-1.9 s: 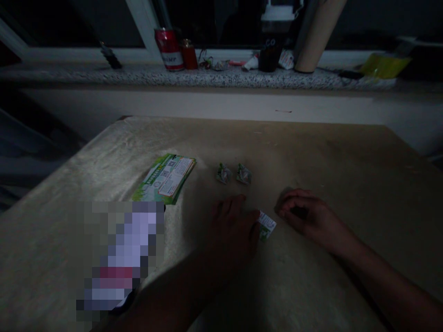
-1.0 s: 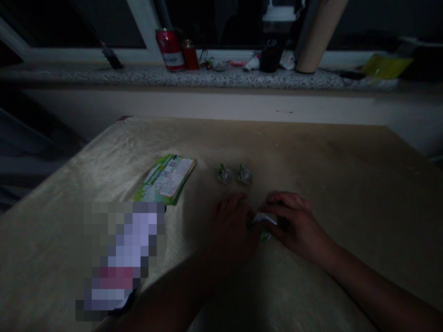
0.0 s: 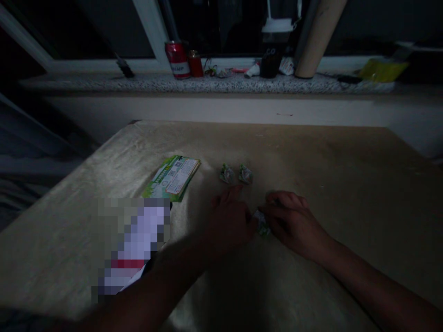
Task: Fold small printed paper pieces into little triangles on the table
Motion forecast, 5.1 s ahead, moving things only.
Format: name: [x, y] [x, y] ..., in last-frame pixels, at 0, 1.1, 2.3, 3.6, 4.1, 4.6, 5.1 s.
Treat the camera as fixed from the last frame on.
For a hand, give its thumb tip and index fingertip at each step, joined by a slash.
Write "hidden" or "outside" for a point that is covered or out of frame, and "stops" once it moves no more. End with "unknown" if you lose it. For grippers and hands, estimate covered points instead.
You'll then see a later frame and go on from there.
small folded green and white printed paper: [262, 223] [262, 223] [260, 222] [261, 221] [262, 226] [274, 225] [277, 228]
left hand: [255, 219]/[250, 221] [258, 210]/[250, 216] [246, 216]/[245, 221] [246, 221]/[253, 215] [252, 222]/[254, 217] [265, 223]/[263, 232] [269, 227]/[266, 230]
right hand: [269, 217]/[257, 212] [265, 216]/[259, 213] [262, 218]/[257, 212] [262, 219]/[258, 213] [262, 219]/[262, 217] [271, 221]/[265, 225] [275, 225]/[269, 230]

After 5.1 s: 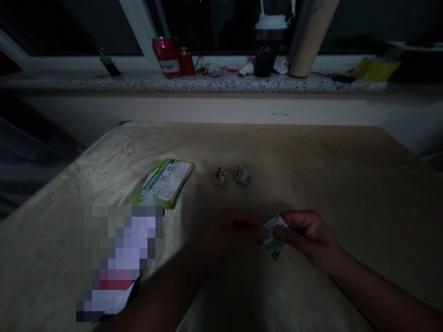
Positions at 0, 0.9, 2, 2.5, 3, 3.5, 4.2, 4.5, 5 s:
small folded green and white printed paper: [276, 235] [275, 231] [264, 227] [263, 230] [272, 251] [272, 240] [268, 232] stops
left hand: [268, 235]/[264, 237] [269, 232]/[267, 234] [267, 227]/[266, 229] [270, 231]/[273, 237] [275, 252]/[275, 250] [276, 242]/[272, 233] [264, 227]/[259, 230] [262, 226]/[258, 230] [259, 222]/[256, 227]
right hand: [273, 232]/[268, 238] [270, 231]/[263, 236] [272, 231]/[273, 239] [275, 239]/[274, 248] [278, 240]/[267, 233] [278, 233]/[273, 232] [273, 226]/[273, 229] [270, 225]/[271, 228] [269, 223]/[267, 225]

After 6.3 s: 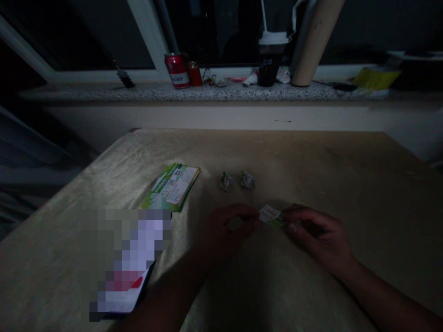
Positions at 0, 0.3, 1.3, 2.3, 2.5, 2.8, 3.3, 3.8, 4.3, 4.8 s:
small folded green and white printed paper: [271, 217] [270, 215] [272, 220] [270, 227] [270, 227] [270, 228] [276, 231] stops
left hand: [256, 224]/[259, 217] [259, 223]/[259, 219] [262, 224]/[256, 231] [270, 229]/[268, 223] [271, 230]/[267, 223] [272, 228]/[269, 230] [269, 226]/[269, 231] [272, 228]/[271, 233] stops
right hand: [286, 225]/[284, 221] [285, 226]/[285, 224] [281, 223]/[288, 234] [276, 232]/[285, 242] [276, 233]/[286, 243] [275, 233]/[285, 241] [269, 239]/[277, 249] [271, 241]/[284, 251] [272, 239]/[282, 252] [276, 238]/[282, 254]

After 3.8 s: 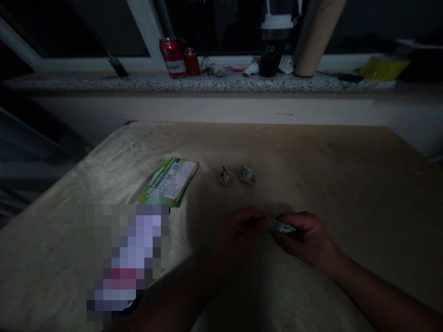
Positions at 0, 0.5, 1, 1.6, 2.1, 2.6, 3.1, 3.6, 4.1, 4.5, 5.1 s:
small folded green and white printed paper: [280, 227] [279, 226] [278, 225] [274, 225] [273, 229] [269, 229] [270, 227] [265, 232] [266, 233] [271, 233] [273, 231]
left hand: [273, 223]/[271, 228] [274, 220]/[270, 225] [274, 220]/[269, 226] [274, 218]/[267, 226] [273, 223]/[265, 219] [269, 224]/[263, 219] [263, 229]/[267, 225] [268, 237]/[271, 235] [268, 238]/[269, 236] [268, 236]/[266, 239] [265, 233]/[261, 238]
right hand: [271, 236]/[284, 246] [273, 234]/[282, 247] [277, 233]/[283, 249] [284, 227]/[278, 250] [286, 220]/[283, 241] [278, 235]/[272, 230] [279, 233]/[274, 231] [274, 234]/[271, 234] [278, 239]/[275, 240] [278, 240]/[275, 243] [279, 235]/[278, 239]

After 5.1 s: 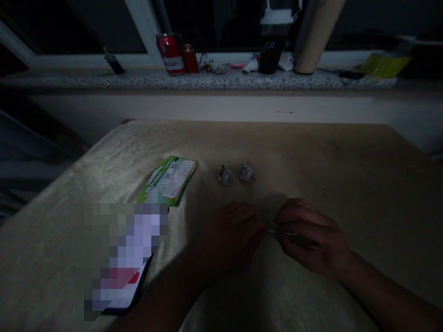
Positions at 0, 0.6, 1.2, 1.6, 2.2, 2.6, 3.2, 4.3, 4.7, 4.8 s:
small folded green and white printed paper: [273, 230] [271, 227] [267, 221] [262, 243] [261, 240] [265, 240] [263, 239] [264, 238] [271, 240] [270, 238]
left hand: [265, 231]/[261, 237] [263, 228]/[264, 228] [256, 228]/[258, 232] [259, 254]/[265, 244] [258, 250]/[267, 236] [258, 251]/[265, 235] [262, 246]/[265, 237] [259, 252]/[270, 237] [265, 246]/[275, 238] [264, 244]/[272, 238]
right hand: [279, 234]/[278, 238] [281, 230]/[279, 234] [277, 228]/[275, 229] [272, 245]/[271, 246] [273, 241]/[272, 242] [281, 237]/[276, 241] [273, 241]/[273, 242] [276, 237]/[272, 237] [279, 231]/[276, 238] [278, 233]/[275, 239]

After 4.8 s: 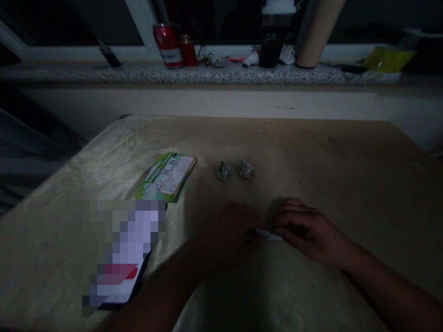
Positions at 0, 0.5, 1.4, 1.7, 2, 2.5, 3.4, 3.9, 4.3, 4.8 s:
small folded green and white printed paper: [269, 234] [272, 219] [269, 220] [268, 221] [268, 222] [271, 224] [283, 230] [287, 240] [289, 247] [285, 251]
left hand: [263, 241]/[271, 235] [265, 223]/[266, 214] [272, 230]/[271, 205] [274, 232]/[274, 206] [274, 234]/[276, 208] [275, 236]/[281, 212] [273, 232]/[274, 206] [291, 245]/[286, 226] [294, 262]/[289, 234] [299, 280]/[295, 239]
right hand: [277, 230]/[275, 236] [279, 227]/[275, 228] [282, 229]/[274, 222] [282, 231]/[274, 225] [283, 229]/[274, 226] [285, 225]/[279, 219] [284, 227]/[283, 219] [288, 236]/[287, 224] [285, 238]/[288, 232] [284, 245]/[282, 233]

